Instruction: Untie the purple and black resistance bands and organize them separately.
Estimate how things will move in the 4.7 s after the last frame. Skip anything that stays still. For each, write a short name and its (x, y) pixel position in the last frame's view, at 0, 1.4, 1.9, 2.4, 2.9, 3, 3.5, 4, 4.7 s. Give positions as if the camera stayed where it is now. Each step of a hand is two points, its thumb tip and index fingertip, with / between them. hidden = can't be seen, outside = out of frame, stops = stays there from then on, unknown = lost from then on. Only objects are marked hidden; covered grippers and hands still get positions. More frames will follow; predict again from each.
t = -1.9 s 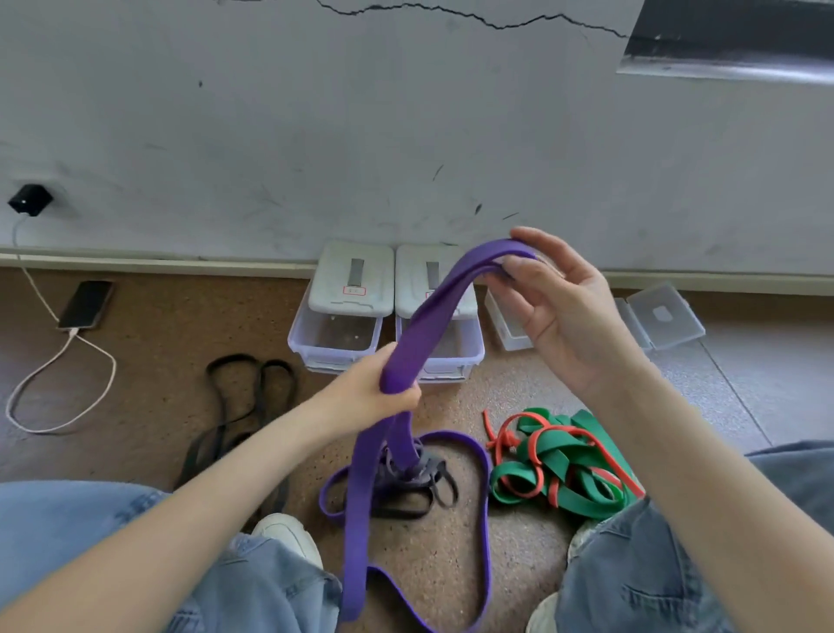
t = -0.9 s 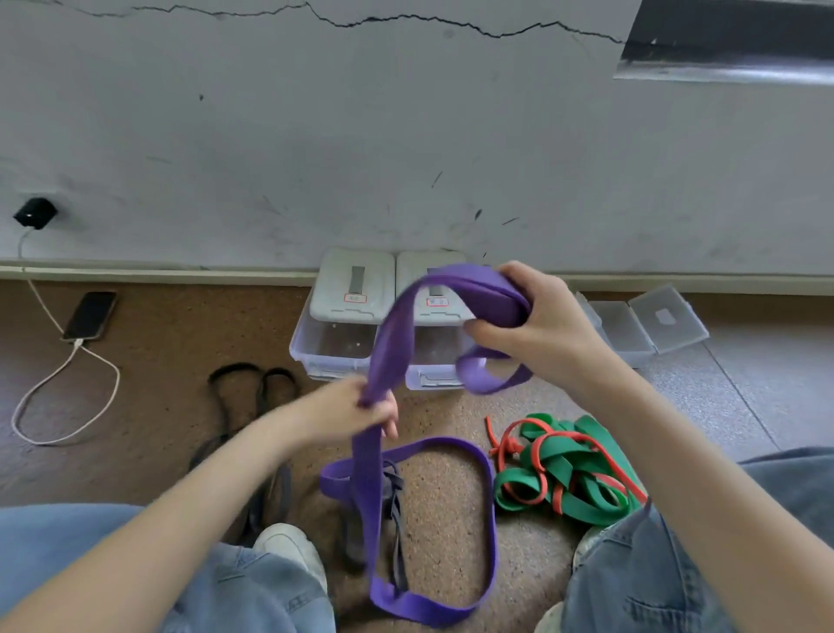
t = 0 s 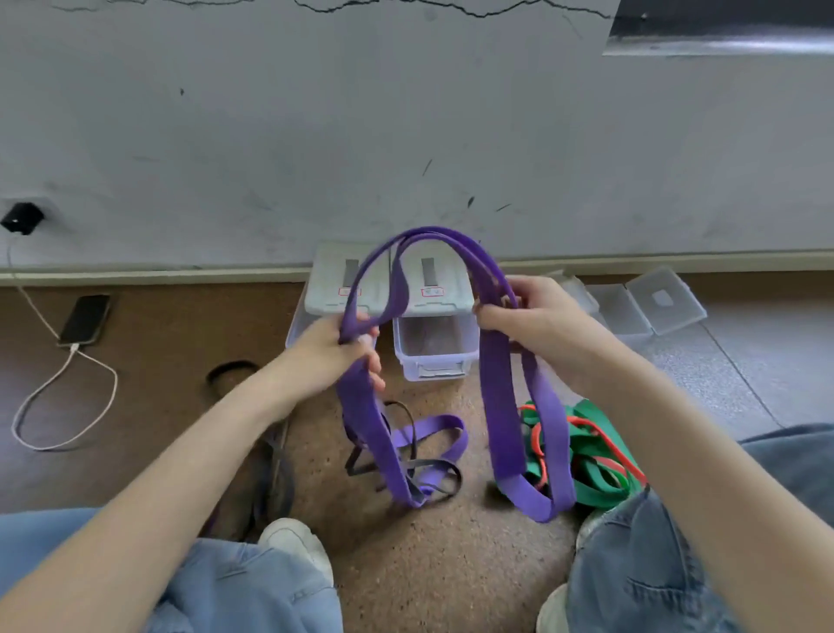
purple resistance band: (424, 352) (433, 402) (446, 359) (406, 417) (405, 381) (395, 387) (435, 480) (440, 495) (416, 478)
knotted black resistance band: (404, 463) (396, 533) (406, 485) (355, 498) (441, 501) (455, 474) (491, 412) (436, 344) (364, 312)
left hand: (368, 342)/(377, 337) (430, 322)/(437, 314) (448, 413)/(447, 406) (406, 343)/(406, 352) (392, 332)/(393, 331) (365, 332)/(367, 329) (381, 409)/(365, 382) (431, 359)/(442, 347) (326, 247)/(363, 245)
right hand: (472, 322)/(473, 322) (432, 336)/(416, 323) (459, 287)/(445, 266) (422, 437)/(439, 431) (442, 482)/(441, 458) (455, 445)/(467, 434) (447, 321)/(454, 327) (523, 216)/(471, 255) (391, 387)/(402, 389)

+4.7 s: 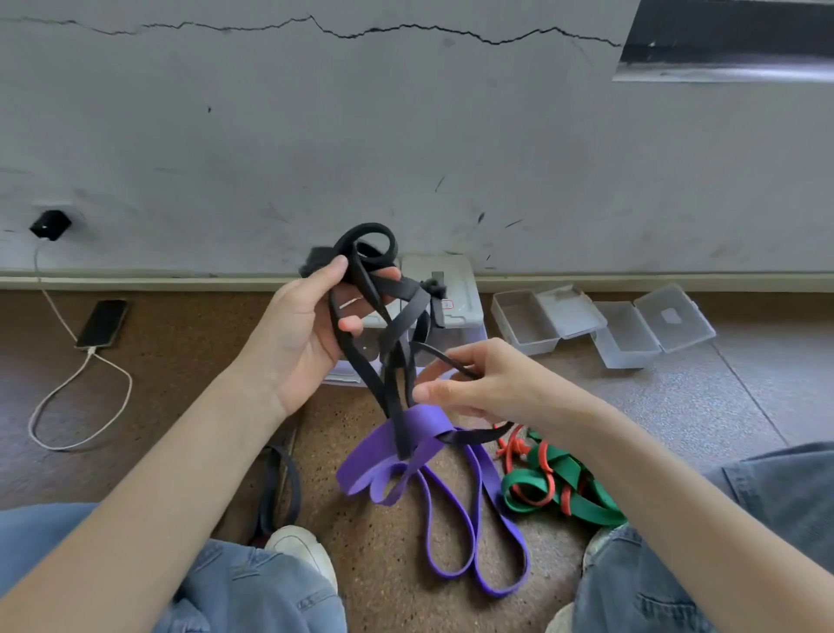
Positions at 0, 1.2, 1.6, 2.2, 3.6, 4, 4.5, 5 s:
purple resistance band: (430, 483) (470, 478) (456, 497) stops
knotted black resistance band: (391, 320) (476, 371) (402, 346) (447, 366) (466, 395) (470, 412) (442, 335) (435, 333)
left hand: (349, 259)/(384, 258) (454, 407)/(463, 379) (381, 295)/(381, 283) (390, 322)/(398, 332) (472, 397)/(471, 373) (500, 439)/(502, 434) (400, 393)/(388, 416) (416, 375)/(415, 366)
right hand: (407, 394)/(417, 396) (516, 300)/(516, 300) (479, 407)/(457, 385) (484, 331)/(481, 356) (459, 322)/(439, 300) (512, 342)/(486, 308) (496, 288)/(490, 300) (448, 329)/(450, 342)

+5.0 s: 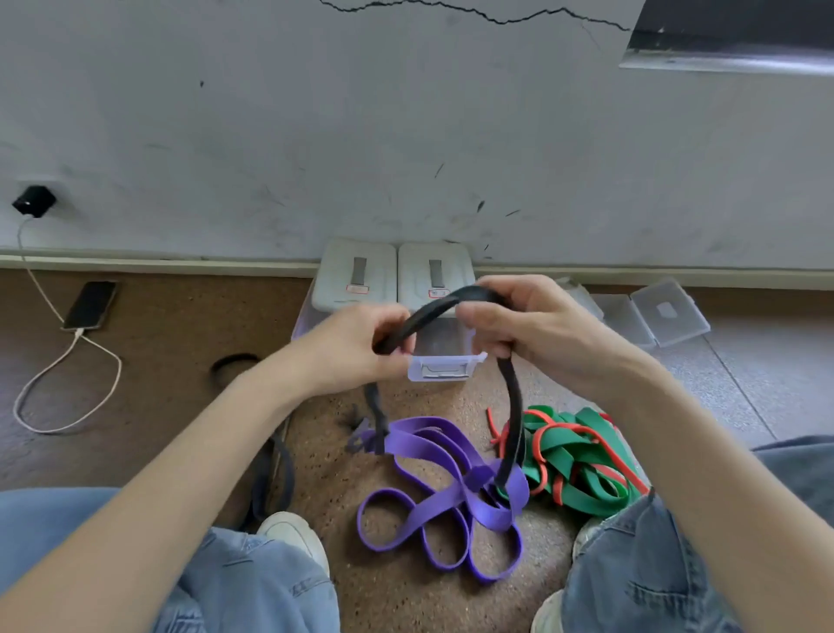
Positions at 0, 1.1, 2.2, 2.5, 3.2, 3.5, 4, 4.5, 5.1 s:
purple resistance band: (446, 496) (446, 496) (422, 463) (433, 434) (459, 460) (456, 513) stops
knotted black resistance band: (437, 320) (425, 331) (388, 365) (432, 329) (349, 381) (360, 349) (352, 405) (467, 324) (414, 400)
left hand: (415, 363)/(415, 354) (411, 259)/(407, 306) (388, 270)/(393, 294) (457, 301)/(467, 304) (372, 273)/(396, 298) (394, 228)/(420, 252) (453, 323)/(451, 373) (431, 364)/(419, 432) (442, 368)/(430, 369)
right hand: (451, 316)/(452, 330) (461, 336)/(466, 293) (388, 394)/(397, 357) (427, 337)/(438, 317) (488, 282)/(499, 291) (430, 409)/(423, 304) (384, 407)/(377, 359) (511, 258)/(507, 260) (428, 372)/(436, 382)

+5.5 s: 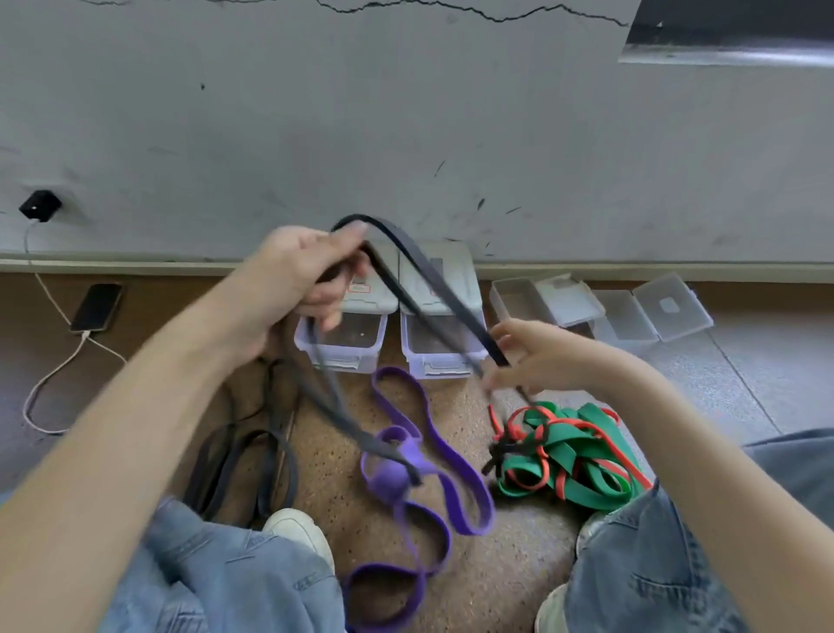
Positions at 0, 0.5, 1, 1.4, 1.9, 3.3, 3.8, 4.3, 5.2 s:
purple resistance band: (414, 489) (414, 489) (414, 489) (375, 450) (405, 439) (443, 420) (426, 389) (434, 382) (466, 371)
knotted black resistance band: (404, 300) (446, 336) (429, 390) (456, 373) (424, 402) (418, 391) (433, 458) stops
left hand: (380, 235)/(369, 280) (394, 443)/(399, 437) (420, 360)/(421, 362) (394, 339)/(396, 366) (400, 321)/(412, 333) (417, 381)/(422, 357) (431, 351)/(428, 318) (375, 315)/(369, 328) (482, 417)/(475, 372)
right hand: (484, 384)/(484, 342) (472, 271)/(480, 281) (422, 355)/(429, 365) (468, 316)/(473, 310) (424, 362)/(433, 367) (443, 288)/(480, 319) (423, 286)/(459, 319) (462, 344)/(492, 358) (466, 285)/(468, 269)

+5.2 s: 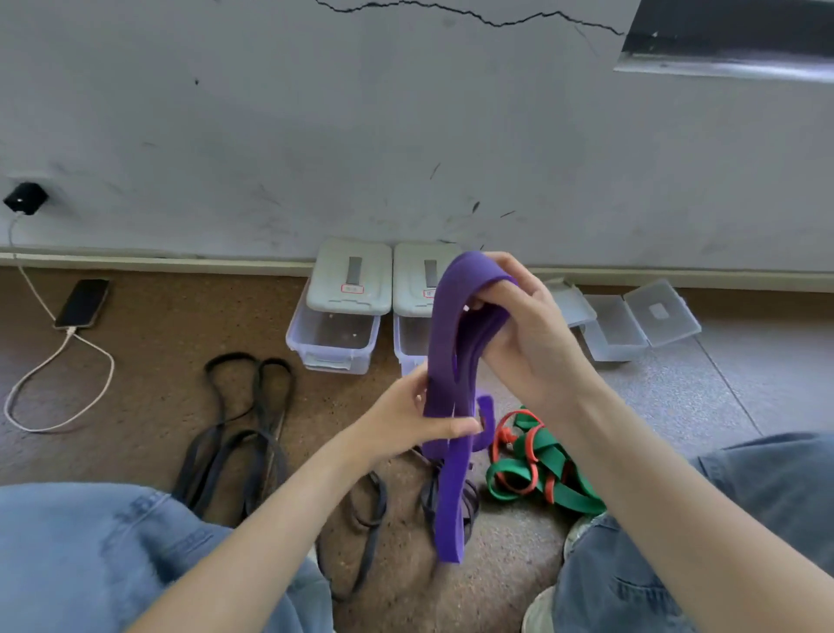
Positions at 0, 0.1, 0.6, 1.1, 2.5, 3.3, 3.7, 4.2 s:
purple resistance band: (459, 378) (462, 377) (389, 356) (411, 450) (442, 478) (425, 466) stops
knotted black resistance band: (410, 502) (410, 502) (410, 502) (410, 502) (363, 400) (337, 391) (355, 341) (296, 406)
left hand: (474, 422)/(468, 377) (485, 445)/(472, 385) (393, 357)/(377, 340) (384, 326)/(399, 344) (331, 368)/(336, 362) (354, 326)/(356, 348) (377, 402)/(377, 384) (297, 388)/(289, 400)
right hand: (460, 291)/(463, 276) (476, 280)/(487, 270) (508, 323)/(510, 310) (394, 410)/(393, 381) (434, 449)/(455, 428) (333, 430)/(331, 375) (345, 302)/(350, 314) (340, 382)/(330, 374)

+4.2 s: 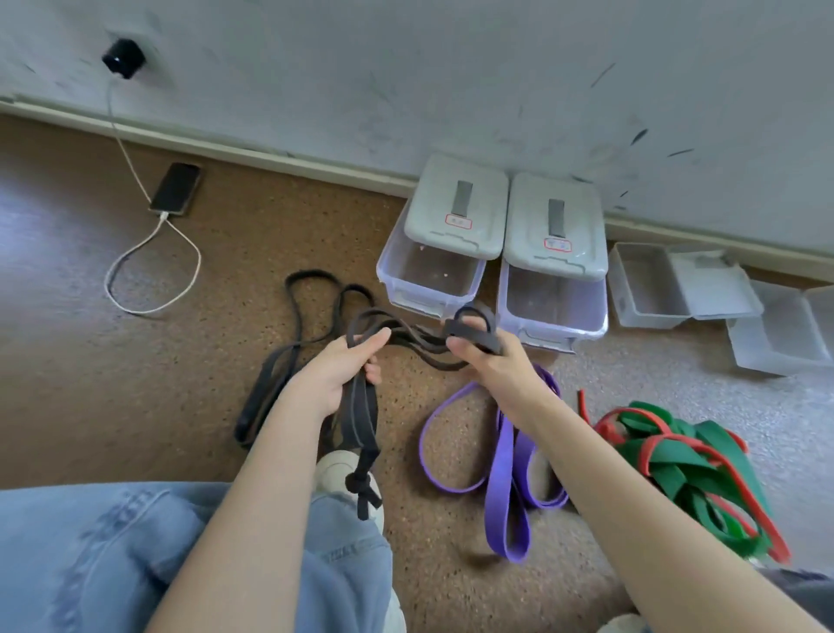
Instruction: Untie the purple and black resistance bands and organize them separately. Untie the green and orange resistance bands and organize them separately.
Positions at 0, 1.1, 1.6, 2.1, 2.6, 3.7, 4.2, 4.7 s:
purple resistance band: (502, 463) (502, 463) (502, 463) (502, 463) (480, 445) (436, 455) stops
knotted black resistance band: (391, 359) (312, 366) (326, 359) (338, 366) stops
tangled green and orange resistance bands: (691, 476) (691, 476) (691, 476) (691, 476) (691, 476) (633, 487) (701, 448) (651, 487)
left hand: (391, 335)/(380, 347) (298, 388)/(300, 352) (318, 351)/(303, 333) (455, 410)/(449, 380) (455, 450)/(460, 423) (582, 473)/(570, 421) (753, 490)/(741, 430) (815, 405)/(799, 425)
right hand: (447, 342)/(436, 329) (301, 376)/(335, 338) (356, 376)/(366, 352) (530, 431)/(557, 401) (481, 452)/(493, 397) (633, 471)/(629, 442) outside outside

